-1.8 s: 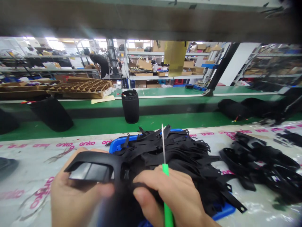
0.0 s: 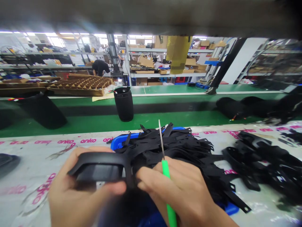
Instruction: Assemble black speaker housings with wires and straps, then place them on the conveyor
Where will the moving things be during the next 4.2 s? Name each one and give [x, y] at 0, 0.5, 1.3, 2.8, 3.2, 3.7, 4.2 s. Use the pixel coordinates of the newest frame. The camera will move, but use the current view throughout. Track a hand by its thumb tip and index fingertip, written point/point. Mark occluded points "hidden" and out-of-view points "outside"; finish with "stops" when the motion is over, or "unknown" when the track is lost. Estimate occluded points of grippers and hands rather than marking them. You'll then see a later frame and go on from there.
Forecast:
green-handled hook tool: [166, 172] [181, 172] [181, 166] [176, 189] [207, 185] [172, 164] [178, 155]
round black speaker end cap: [101, 170] [106, 172] [113, 175] [104, 164] [102, 161] [115, 168] [114, 163]
black fabric strap: [136, 178] [149, 172] [150, 177] [143, 158] [144, 156] [154, 166] [153, 161]
right hand: [146, 180]/[139, 181] [155, 171]/[153, 185] [158, 172]/[152, 182] [179, 186]/[159, 193] [207, 157]/[178, 186] [174, 135]/[177, 163] [178, 130]/[174, 156]

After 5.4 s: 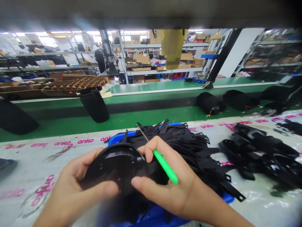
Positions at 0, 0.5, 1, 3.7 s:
green-handled hook tool: [157, 154] [160, 159] [249, 106] [167, 175]
round black speaker end cap: [116, 172] [126, 176] [227, 105] hidden
black fabric strap: [155, 170] [158, 177] hidden hidden
left hand: [122, 182]/[117, 156] [132, 199]/[120, 166] [119, 152]/[119, 150] unknown
right hand: [134, 184]/[149, 167] [147, 189]/[152, 166] [211, 109]/[227, 104] [126, 209]/[130, 202]

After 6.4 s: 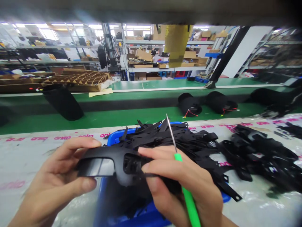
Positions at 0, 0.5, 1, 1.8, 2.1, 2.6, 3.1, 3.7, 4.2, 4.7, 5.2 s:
green-handled hook tool: [182, 169] [173, 165] [174, 162] [165, 166] [161, 164] [165, 188] [171, 170] [171, 168] [162, 160] [161, 154] [171, 154]
round black speaker end cap: [113, 165] [108, 161] [105, 166] [100, 174] [101, 179] [98, 153] [98, 154] [99, 156] [104, 154] [112, 171] [129, 176]
black fabric strap: [150, 173] [141, 164] [141, 167] [155, 179] [154, 175] [135, 151] [136, 153] [138, 155] [139, 155] [151, 170] [166, 169]
left hand: [106, 172]/[96, 148] [105, 167]/[90, 145] unknown
right hand: [151, 170]/[141, 176] [147, 169]/[138, 170] [139, 171]/[138, 171] [132, 187]/[135, 195] [128, 191]/[143, 178] [158, 184]/[145, 189] [167, 152]/[155, 172] [168, 150]/[157, 171] [155, 146]/[147, 164] [132, 182]/[155, 168] [151, 175]/[170, 161]

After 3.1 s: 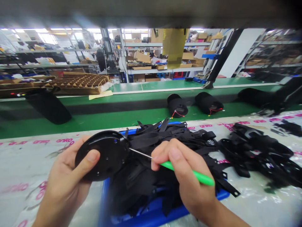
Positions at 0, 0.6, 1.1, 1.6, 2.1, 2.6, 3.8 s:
green-handled hook tool: [171, 166] [171, 164] [163, 157] [161, 151] [171, 151] hidden [169, 141]
round black speaker end cap: [102, 153] [103, 155] [107, 153] [116, 169] [132, 173] hidden [210, 135]
black fabric strap: [138, 152] [140, 154] [141, 154] [152, 167] [167, 166] hidden hidden
right hand: [167, 150]/[156, 168] [168, 147]/[157, 167] [155, 144]/[149, 161] [135, 179]/[156, 165] [152, 171]/[170, 158] unknown

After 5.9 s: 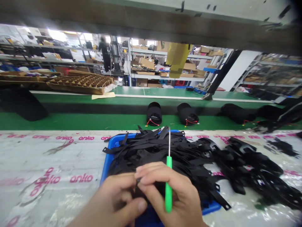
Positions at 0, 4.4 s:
green-handled hook tool: [169, 168] [179, 160]
black fabric strap: [139, 182] [159, 180]
right hand: [142, 186]/[138, 188] [161, 175]/[164, 186]

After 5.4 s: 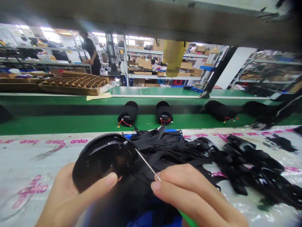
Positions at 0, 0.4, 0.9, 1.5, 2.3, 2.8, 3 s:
green-handled hook tool: hidden hidden [186, 187] [170, 158] [163, 152] [216, 142] [288, 192]
round black speaker end cap: [105, 165] [104, 165] [103, 165] [110, 167] [119, 179] [107, 167] [88, 145]
black fabric strap: [144, 162] [144, 163] [144, 163] [149, 167] [161, 173] [148, 158] [125, 127]

